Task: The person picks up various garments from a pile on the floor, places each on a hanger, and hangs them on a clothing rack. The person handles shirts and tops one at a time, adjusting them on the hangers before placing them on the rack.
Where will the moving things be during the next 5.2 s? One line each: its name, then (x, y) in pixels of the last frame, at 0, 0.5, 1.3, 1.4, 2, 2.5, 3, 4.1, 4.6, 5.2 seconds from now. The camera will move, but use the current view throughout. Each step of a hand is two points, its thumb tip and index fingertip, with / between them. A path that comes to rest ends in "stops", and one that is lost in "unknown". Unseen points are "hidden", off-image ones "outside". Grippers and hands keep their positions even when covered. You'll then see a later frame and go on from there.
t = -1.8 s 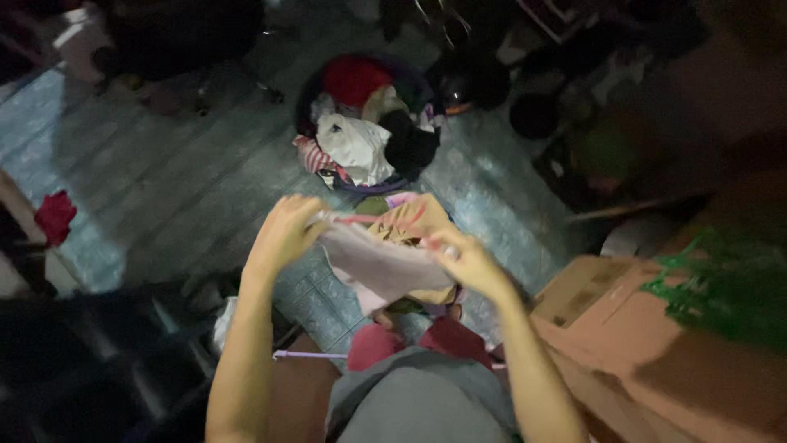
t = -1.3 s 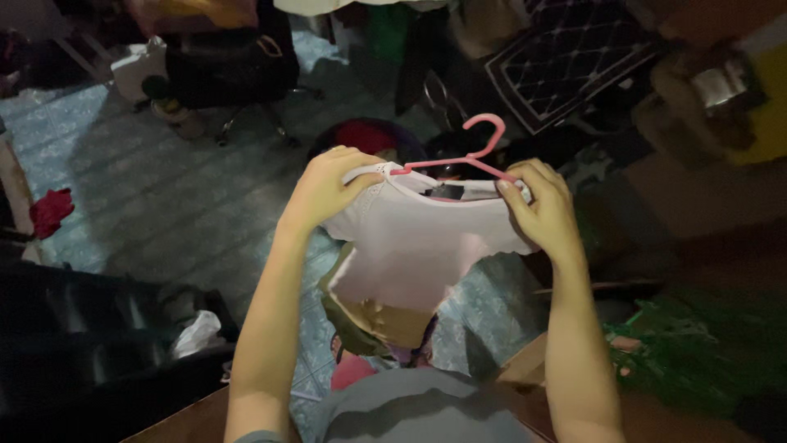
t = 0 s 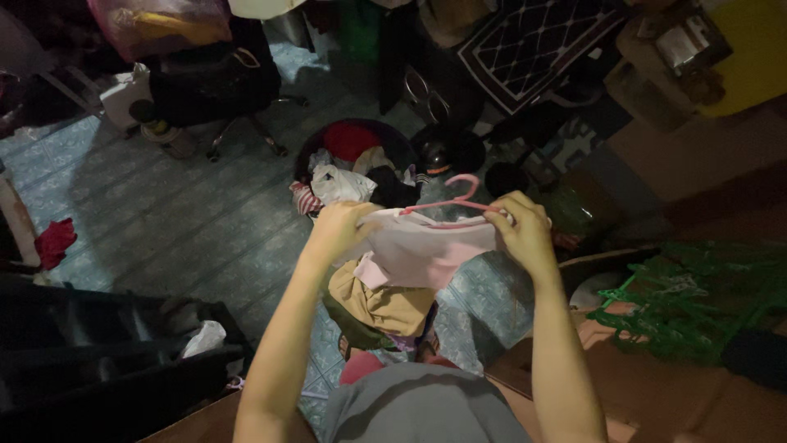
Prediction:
pale pink dress on pink hanger: (424, 246) (428, 250) (418, 243) (418, 244) (427, 239) (442, 208) (422, 197) (406, 229) (434, 147) outside
left hand: (383, 226)/(384, 205) (393, 214)/(396, 203) (383, 201)/(382, 192) (385, 200)/(384, 192) (394, 198)/(390, 182) (400, 186)/(390, 156) (459, 181)/(456, 175) (394, 177)/(391, 175) outside/(406, 5) unknown
right hand: (486, 213)/(490, 210) (484, 212)/(488, 203) (493, 211)/(492, 196) (492, 215)/(491, 192) (490, 197)/(491, 196) (531, 175)/(528, 181) (467, 212)/(453, 192) (474, 168)/(476, 161) outside unknown

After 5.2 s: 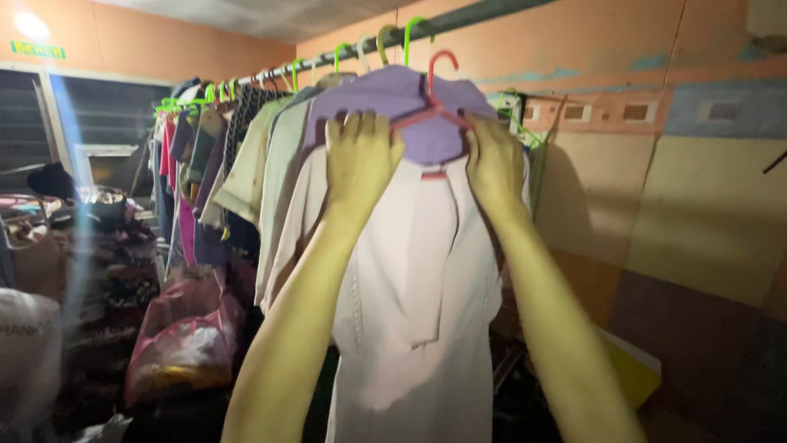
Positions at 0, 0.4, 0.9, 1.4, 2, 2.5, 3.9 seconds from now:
pale pink dress on pink hanger: (412, 271) (422, 235) (436, 238) outside stops
left hand: (394, 130)/(380, 130) (404, 57)/(386, 50) (411, 74)/(394, 64) (422, 223)/(410, 177) outside outside outside
right hand: (471, 132)/(468, 112) (478, 64)/(475, 52) (481, 71)/(480, 55) (457, 197)/(483, 161) outside outside outside

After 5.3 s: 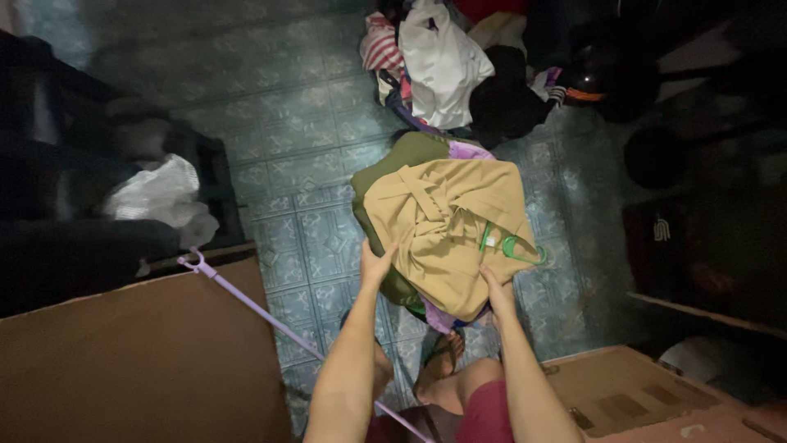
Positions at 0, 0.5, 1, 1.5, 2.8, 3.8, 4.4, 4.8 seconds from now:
tan garment on green hanger: (449, 231) (408, 238) (408, 220) (384, 242) (413, 310) (460, 278) (452, 301) (445, 344)
clothes pile with olive green garment: (406, 228) (365, 250) (363, 249) (374, 279) outside stops
left hand: (398, 239)/(364, 231) (388, 289)/(376, 289) (390, 279)/(380, 277) (398, 303)/(393, 313) (314, 294)/(297, 261) (293, 230)/(298, 181) (384, 275)/(387, 248) (385, 311)/(412, 273)
right hand: (480, 265)/(492, 256) (461, 243)/(469, 227) (453, 200)/(456, 190) (424, 203)/(432, 173) (573, 272)/(561, 242) (692, 317)/(690, 244) (597, 332)/(571, 273) (585, 389)/(575, 297)

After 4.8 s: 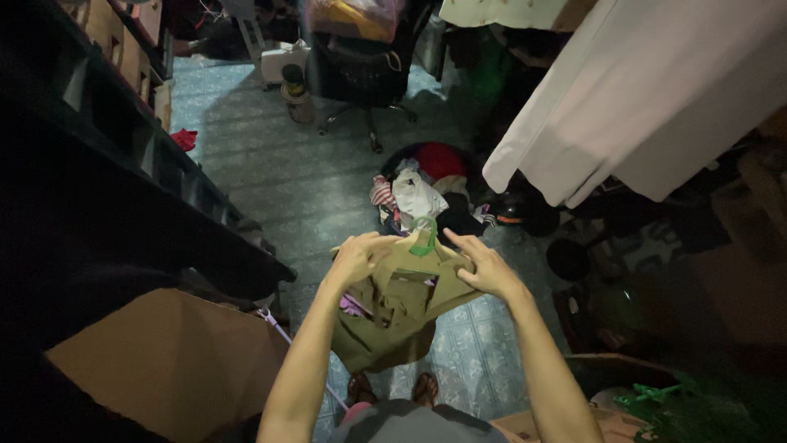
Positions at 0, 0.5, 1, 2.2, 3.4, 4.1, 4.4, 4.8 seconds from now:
tan garment on green hanger: (412, 277) (417, 268) (420, 266) (479, 283) (673, 155) outside outside outside
left hand: (386, 254)/(395, 239) (397, 254)/(399, 232) (409, 244)/(405, 239) (461, 229)/(455, 215) (722, 67)/(776, 25) unknown
right hand: (460, 272)/(447, 236) (454, 263)/(458, 259) (461, 277)/(463, 264) (511, 284)/(507, 261) outside unknown

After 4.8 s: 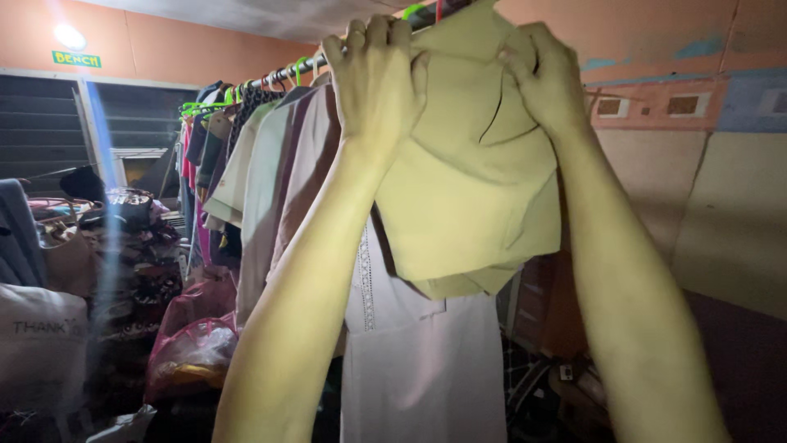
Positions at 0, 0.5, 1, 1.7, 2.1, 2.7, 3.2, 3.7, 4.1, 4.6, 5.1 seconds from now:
left hand: (423, 57)/(400, 27) (427, 41)/(394, 36) (448, 128)/(419, 58) (418, 359)/(388, 303) outside outside outside outside outside outside outside
right hand: (500, 51)/(514, 37) (512, 61)/(533, 15) (495, 112)/(530, 59) (456, 312)/(495, 271) outside outside outside outside outside outside outside

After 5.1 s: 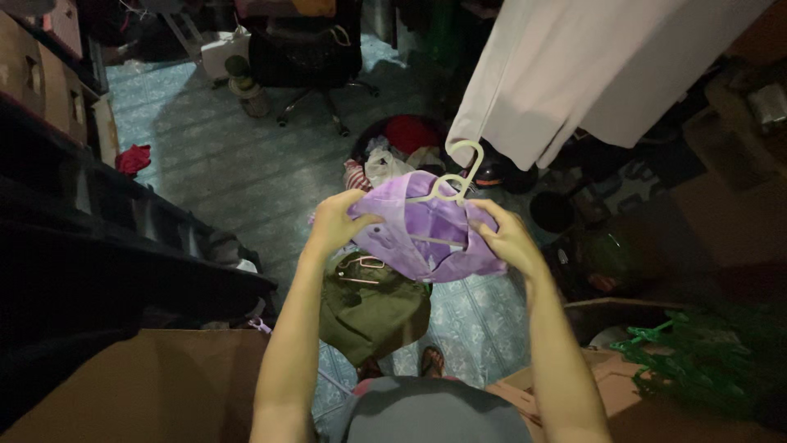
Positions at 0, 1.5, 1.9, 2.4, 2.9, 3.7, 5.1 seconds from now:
purple tie-dye garment on cream hanger: (424, 231) (415, 232) (402, 212) (384, 247) (390, 286) (438, 270) hidden
left hand: (383, 220)/(370, 201) (370, 238)/(357, 200) (422, 234)/(398, 210) (363, 249)/(377, 233) (391, 263)/(398, 246) (423, 251)/(428, 238) unknown
right hand: (472, 226)/(471, 202) (464, 227)/(464, 214) (426, 240)/(429, 227) (444, 227)/(455, 192) (450, 247)/(450, 232) (492, 243)/(494, 221) unknown

